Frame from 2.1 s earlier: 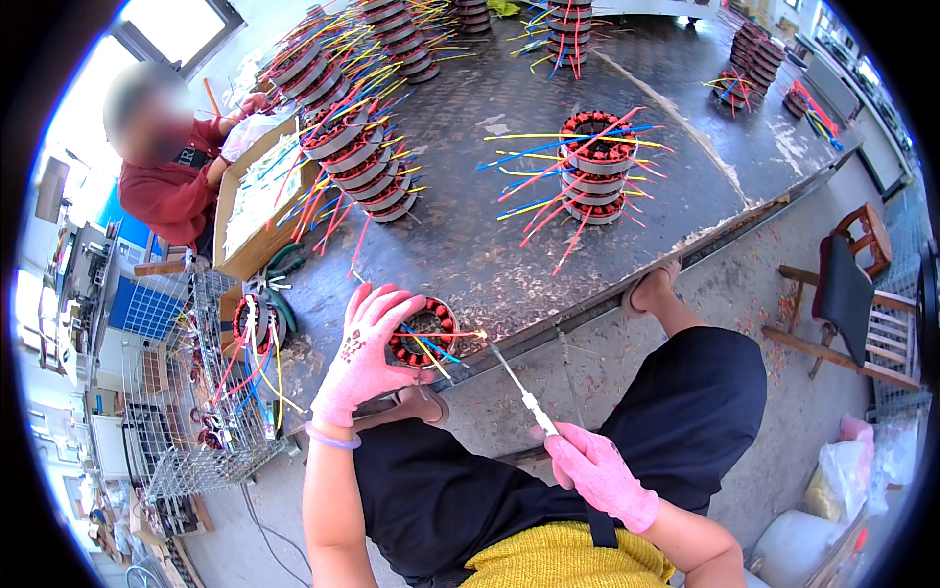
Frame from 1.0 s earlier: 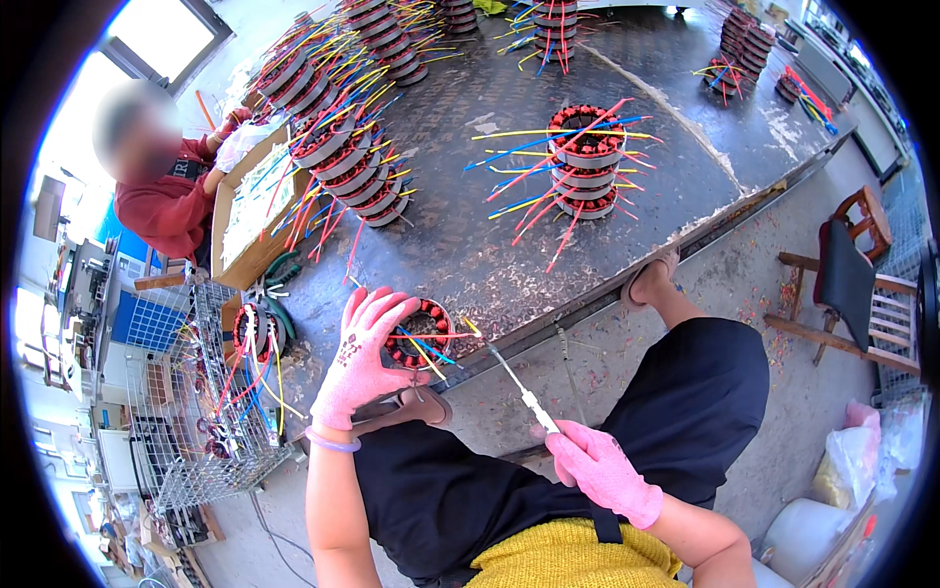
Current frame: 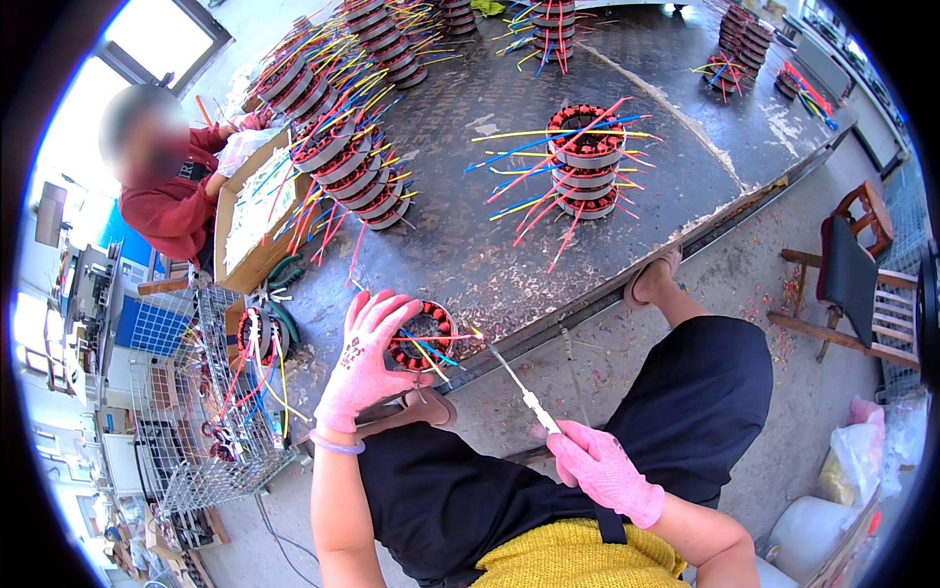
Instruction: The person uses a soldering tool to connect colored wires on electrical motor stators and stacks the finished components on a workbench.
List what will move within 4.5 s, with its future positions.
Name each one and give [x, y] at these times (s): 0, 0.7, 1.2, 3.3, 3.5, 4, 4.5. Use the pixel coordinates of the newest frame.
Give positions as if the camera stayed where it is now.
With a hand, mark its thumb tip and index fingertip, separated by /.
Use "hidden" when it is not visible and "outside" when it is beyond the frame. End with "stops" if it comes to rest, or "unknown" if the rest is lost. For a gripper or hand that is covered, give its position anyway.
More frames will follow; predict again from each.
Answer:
white-handled soldering torch: [538, 407] [546, 407] [615, 376] [638, 378] [590, 401] [563, 410] [545, 430]
motor stator with colored wires: [420, 337] [422, 338] [296, 242] [310, 133] stops
motor stator with colored wires: [586, 135] [586, 135] [586, 135] [457, 268] [416, 324] [417, 337] [410, 335]
left hand: [428, 380]/[419, 305] [432, 378]/[422, 308] [330, 288]/[288, 207] [489, 316]/[461, 209] [444, 363]/[415, 277] [466, 371]/[420, 288] [426, 374]/[402, 296]
right hand: [553, 440]/[534, 436] [562, 438]/[542, 435] [630, 416]/[605, 409] [653, 419]/[628, 408] [610, 436]/[586, 427] [579, 443]/[563, 438] [563, 460]/[548, 454]

